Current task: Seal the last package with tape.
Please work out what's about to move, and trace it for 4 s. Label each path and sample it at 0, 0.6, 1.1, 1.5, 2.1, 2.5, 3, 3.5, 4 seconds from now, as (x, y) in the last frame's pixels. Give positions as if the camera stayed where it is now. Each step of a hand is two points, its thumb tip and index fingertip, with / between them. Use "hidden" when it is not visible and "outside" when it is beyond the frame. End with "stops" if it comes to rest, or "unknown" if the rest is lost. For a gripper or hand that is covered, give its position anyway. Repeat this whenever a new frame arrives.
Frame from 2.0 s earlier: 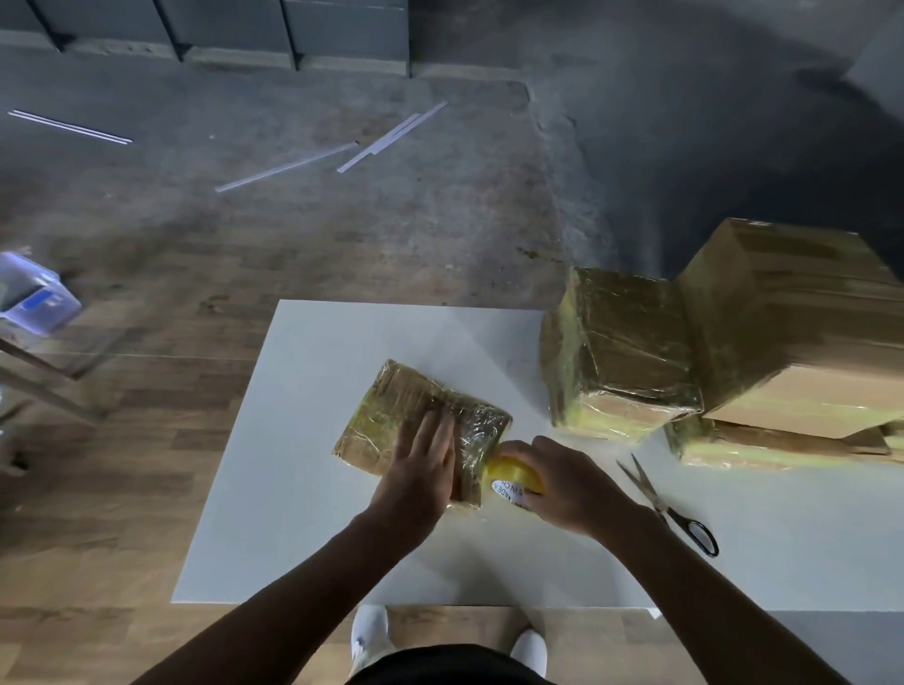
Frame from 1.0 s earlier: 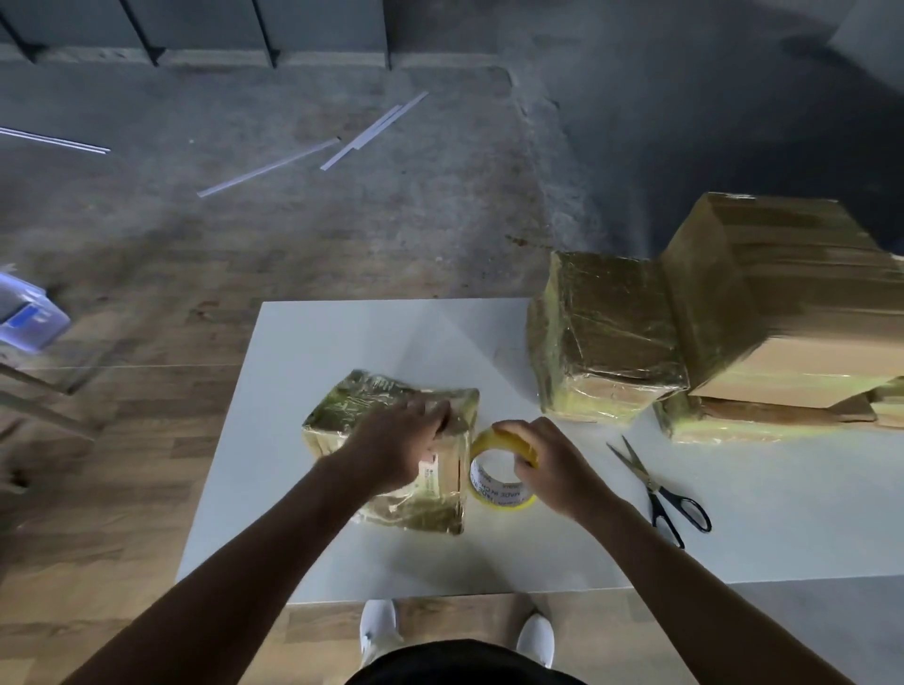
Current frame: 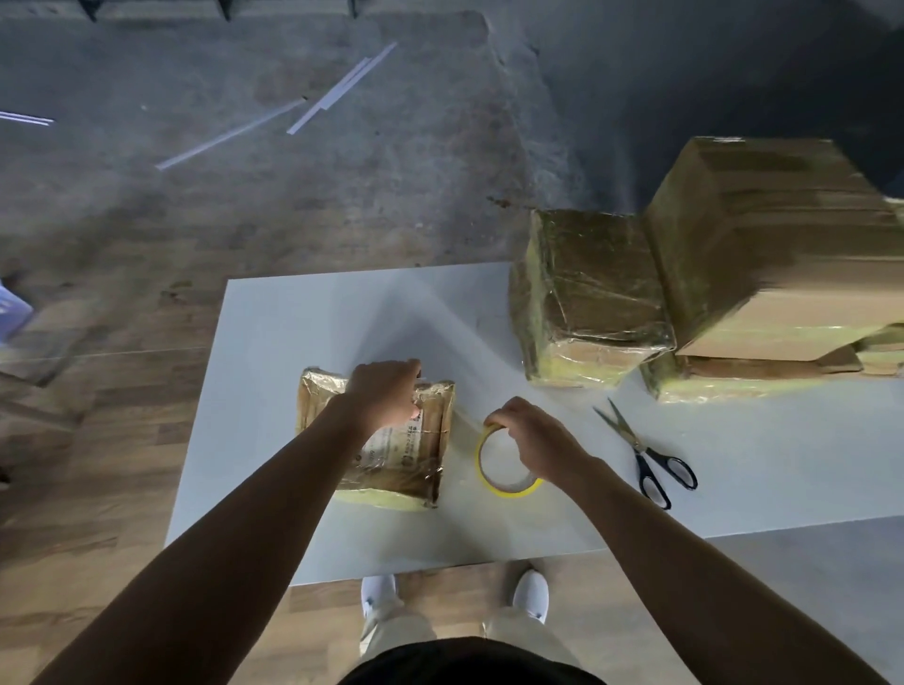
yellow tape roll: (508, 460) (493, 453) (481, 443) (481, 443) (481, 443) (485, 441) (492, 443) (510, 456) (514, 461)
black-handled scissors: (643, 451) (643, 451) (643, 451) (645, 449) (593, 443) (532, 429) (520, 415) (509, 426) (494, 430)
left hand: (411, 402)/(415, 372) (485, 418)/(493, 400) (591, 448)/(600, 444) (621, 457)/(627, 462) (555, 448)/(567, 447) (499, 465)/(502, 440) (475, 480)/(480, 483) (469, 526)/(472, 514) (482, 504)/(486, 504)
right hand: (529, 433)/(487, 424) (520, 435)/(502, 408) (642, 443)/(630, 423) (655, 471)/(662, 449) (609, 475)/(603, 461) (547, 453)/(547, 445) (534, 435)/(559, 435) (535, 439)/(549, 427) (509, 432)/(521, 419)

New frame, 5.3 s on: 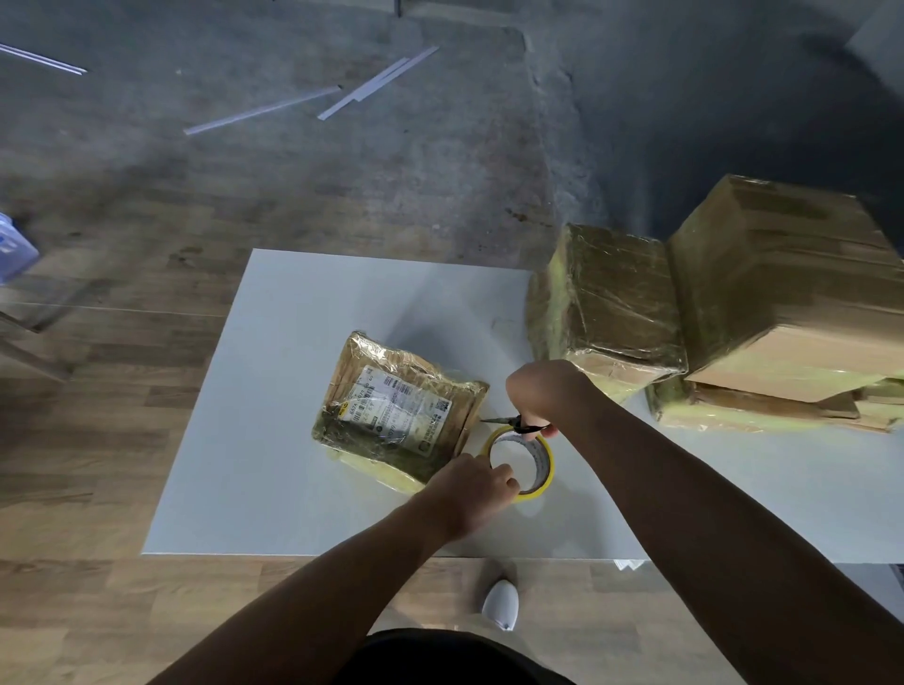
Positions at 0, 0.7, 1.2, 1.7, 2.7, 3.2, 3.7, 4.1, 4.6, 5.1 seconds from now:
small taped cardboard package with white label: (398, 411) (398, 411) (398, 411) (398, 411) (413, 399) (413, 383) (394, 355) (419, 358) stops
yellow tape roll: (516, 463) (517, 477) (525, 485) (541, 484) stops
black-handled scissors: (516, 422) (532, 425) (571, 436) (610, 454) (567, 456) stops
left hand: (487, 481)/(495, 482) (484, 487)/(493, 488) (487, 489)/(495, 490) (507, 501)/(509, 500) (443, 421)/(455, 392) (365, 368)/(360, 384) (409, 349)/(412, 334) (364, 350)/(365, 355) (397, 318)/(379, 310) (407, 323)/(377, 285)
right hand: (537, 423)/(544, 419) (535, 451)/(566, 429) (557, 470)/(582, 445) (585, 460)/(594, 456) (453, 423)/(443, 432) (473, 384)/(469, 388) (456, 356)/(450, 345) (466, 376)/(469, 330) (504, 327)/(496, 339) (482, 292)/(490, 282)

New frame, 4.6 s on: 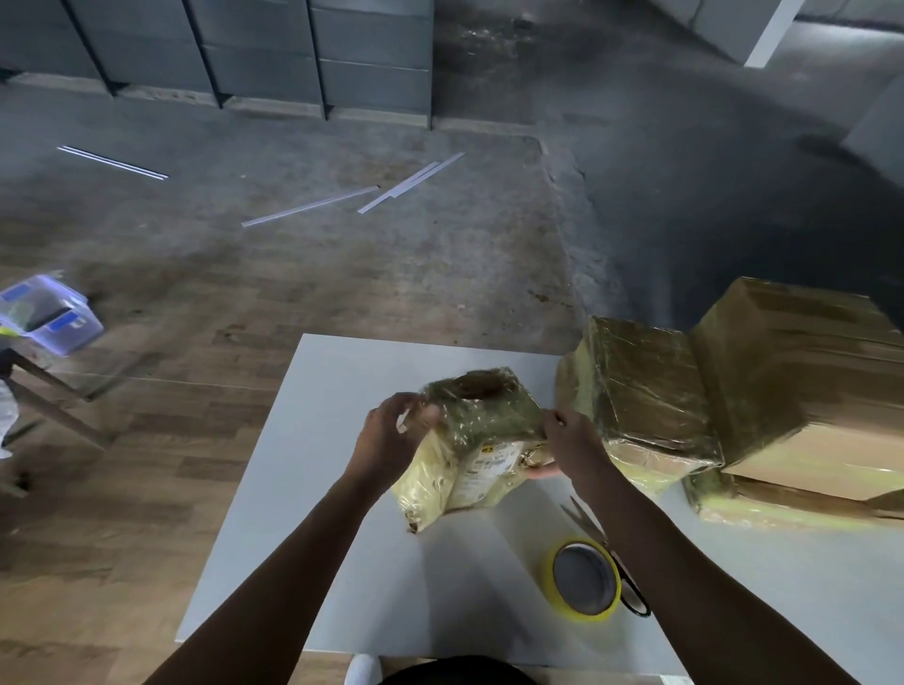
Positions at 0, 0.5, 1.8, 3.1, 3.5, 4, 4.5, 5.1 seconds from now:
small taped cardboard package with white label: (470, 446) (467, 446) (473, 437) (460, 445) (457, 432) (465, 444) (471, 435) (471, 428)
left hand: (441, 408)/(422, 398) (451, 412)/(423, 376) (440, 394)/(419, 394) (433, 435)/(433, 456) (411, 432)/(399, 446) (404, 413)/(421, 428) (415, 389)/(409, 394) (441, 393)/(443, 405)
right hand: (539, 416)/(531, 427) (519, 383)/(524, 372) (504, 416)/(496, 410) (505, 424)/(485, 424) (506, 414)/(494, 413) (489, 433)/(501, 427) (500, 417)/(514, 419) (473, 416)/(510, 409)

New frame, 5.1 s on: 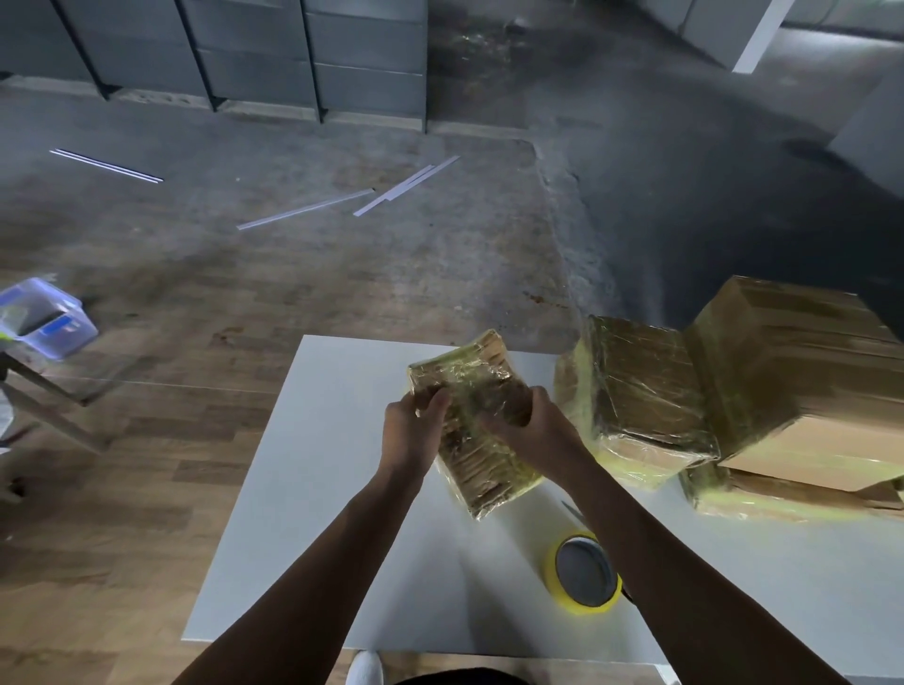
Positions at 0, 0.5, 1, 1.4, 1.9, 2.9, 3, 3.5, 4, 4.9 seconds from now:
small taped cardboard package with white label: (475, 424) (471, 426) (473, 486) (470, 487) (456, 436) (445, 397) (448, 399) (473, 399) (501, 406) (502, 396)
left hand: (445, 390)/(447, 401) (458, 408)/(449, 416) (442, 431)/(463, 425) (431, 429)/(425, 444) (415, 389)/(397, 368) (410, 388)/(408, 398) (411, 388)/(413, 397) (435, 392)/(438, 405) (462, 420)/(465, 434) (442, 427)/(451, 438)
right hand: (477, 412)/(512, 406) (486, 412)/(516, 408) (486, 449)/(487, 461) (498, 452)/(496, 467) (509, 412)/(497, 427) (464, 409)/(482, 395) (462, 409)/(483, 397) (493, 437)/(518, 391) (545, 422)/(537, 404) (538, 409)/(558, 384)

